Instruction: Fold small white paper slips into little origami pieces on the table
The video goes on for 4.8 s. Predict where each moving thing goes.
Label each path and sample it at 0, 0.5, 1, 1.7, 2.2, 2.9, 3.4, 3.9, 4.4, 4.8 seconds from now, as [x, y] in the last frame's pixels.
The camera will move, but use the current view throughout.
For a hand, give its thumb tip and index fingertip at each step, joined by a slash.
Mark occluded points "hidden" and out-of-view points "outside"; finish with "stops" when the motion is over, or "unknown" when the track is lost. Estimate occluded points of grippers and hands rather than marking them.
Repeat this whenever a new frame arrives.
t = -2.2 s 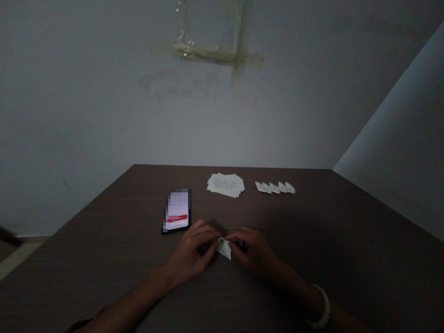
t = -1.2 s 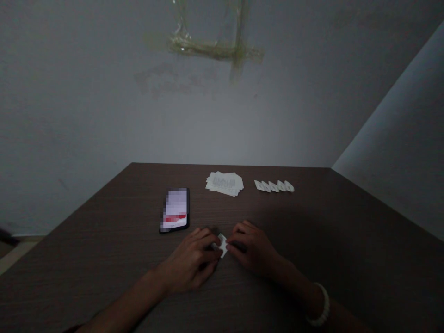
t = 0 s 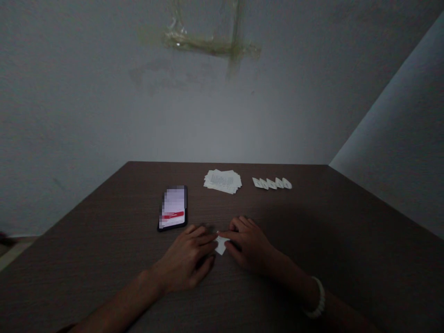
left hand: [212, 258]/[221, 251] [209, 258]/[208, 265] [212, 244]/[218, 237] [212, 244]/[216, 238] [212, 245]/[216, 239] [212, 245]/[218, 238] [211, 246]/[217, 245] [211, 249]/[214, 252] stops
right hand: [227, 244]/[219, 235] [227, 244]/[218, 234] [228, 244]/[218, 240] [230, 243]/[227, 244] [229, 244]/[233, 248] [224, 260]/[232, 244] [230, 251]/[225, 243] [229, 248]/[229, 249] [230, 248]/[230, 249] [230, 246]/[227, 241]

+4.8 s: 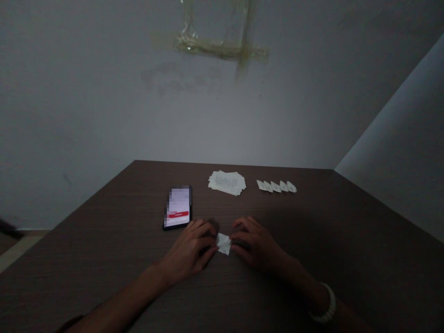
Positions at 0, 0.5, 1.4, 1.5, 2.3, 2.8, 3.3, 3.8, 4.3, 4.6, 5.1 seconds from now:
left hand: [215, 247]/[216, 251] [215, 247]/[217, 252] [219, 246]/[221, 248] [218, 246]/[219, 249] [216, 243]/[212, 247] [214, 239]/[214, 242] [210, 240]/[215, 240] [205, 251]/[215, 251] [201, 255]/[214, 257] [205, 257]/[215, 259] [208, 258]/[221, 251]
right hand: [234, 248]/[231, 242] [233, 245]/[230, 240] [231, 246]/[227, 246] [230, 247]/[229, 248] [229, 243]/[231, 245] [228, 240]/[228, 240] [228, 241]/[222, 242] [230, 245]/[219, 246] [229, 245]/[221, 245] [233, 241]/[222, 242] [234, 241]/[224, 241]

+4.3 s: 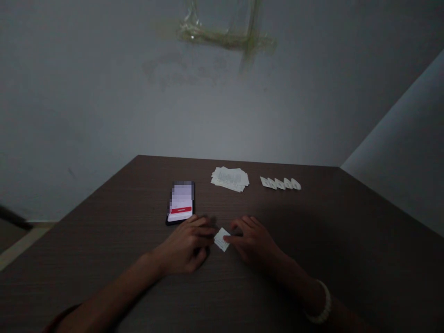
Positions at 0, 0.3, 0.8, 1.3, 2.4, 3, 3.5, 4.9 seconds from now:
left hand: [204, 250]/[216, 253] [208, 252]/[218, 255] [211, 254]/[224, 247] [211, 256]/[224, 248] [211, 256]/[224, 249] [210, 255]/[220, 254] [209, 256]/[221, 254] [219, 246]/[219, 232]
right hand: [232, 241]/[224, 241] [236, 238]/[225, 238] [237, 237]/[227, 237] [236, 240]/[223, 240] [235, 233]/[232, 232] [235, 243]/[223, 240] [236, 243]/[219, 243] [230, 239]/[229, 236]

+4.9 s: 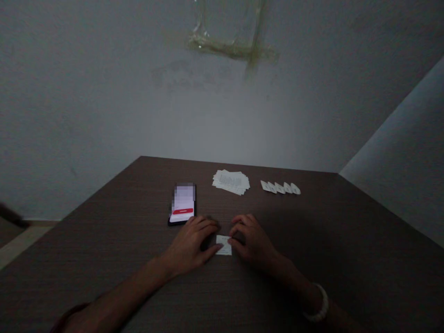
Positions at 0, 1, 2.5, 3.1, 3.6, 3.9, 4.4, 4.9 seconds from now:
left hand: [220, 248]/[221, 234] [214, 240]/[219, 243] [216, 244]/[223, 237] [214, 242]/[217, 246] [211, 242]/[215, 247] [211, 244]/[217, 247] [215, 251]/[217, 252] [218, 254]/[211, 257]
right hand: [231, 241]/[231, 238] [231, 239]/[230, 242] [228, 245]/[225, 234] [228, 243]/[226, 245] [232, 247]/[223, 248] [230, 248]/[224, 250] [232, 245]/[229, 246] [232, 248]/[230, 249]

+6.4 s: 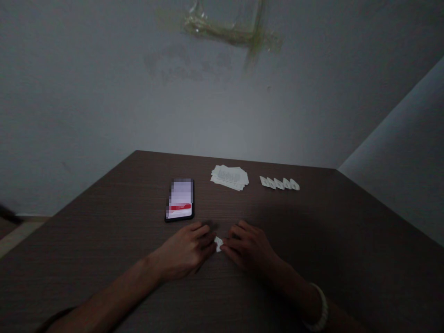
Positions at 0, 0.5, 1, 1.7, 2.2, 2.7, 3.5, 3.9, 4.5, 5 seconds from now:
small white folded paper: [219, 243] [220, 245] [223, 245] [224, 239] [226, 237] [227, 237] [226, 238] [227, 236] stops
left hand: [213, 253]/[216, 248] [212, 252]/[212, 252] [214, 256]/[220, 248] [212, 265]/[223, 251] [216, 258]/[220, 252] [215, 256]/[227, 238] [216, 254]/[219, 246] [215, 254]/[218, 247] [215, 253]/[219, 246] [214, 247]/[219, 245]
right hand: [224, 247]/[227, 248] [227, 246]/[222, 245] [232, 250]/[236, 254] [234, 244]/[233, 240] [234, 237]/[231, 233] [229, 234]/[230, 234] [233, 237]/[232, 238] [234, 237]/[236, 237] [234, 237]/[236, 234] [233, 239]/[228, 226]

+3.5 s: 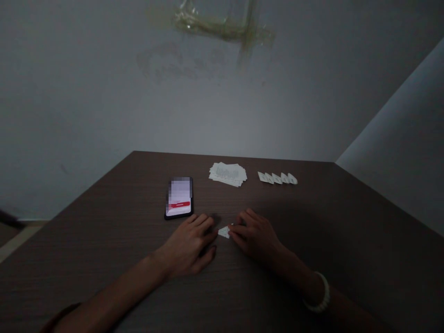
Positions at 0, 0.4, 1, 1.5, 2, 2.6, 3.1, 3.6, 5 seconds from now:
left hand: [215, 248]/[218, 240] [214, 248]/[217, 241] [214, 247]/[218, 240] [213, 241]/[218, 239] [214, 238]/[218, 237] [213, 232]/[215, 230] [211, 227]/[214, 229] [214, 231]/[219, 233] [215, 235]/[216, 235]
right hand: [232, 231]/[231, 232] [232, 231]/[235, 231] [233, 231]/[234, 228] [231, 233]/[227, 220] [231, 235]/[230, 223] [227, 234]/[227, 231] [226, 235]/[224, 230] [225, 241]/[222, 237] [225, 234]/[220, 235]

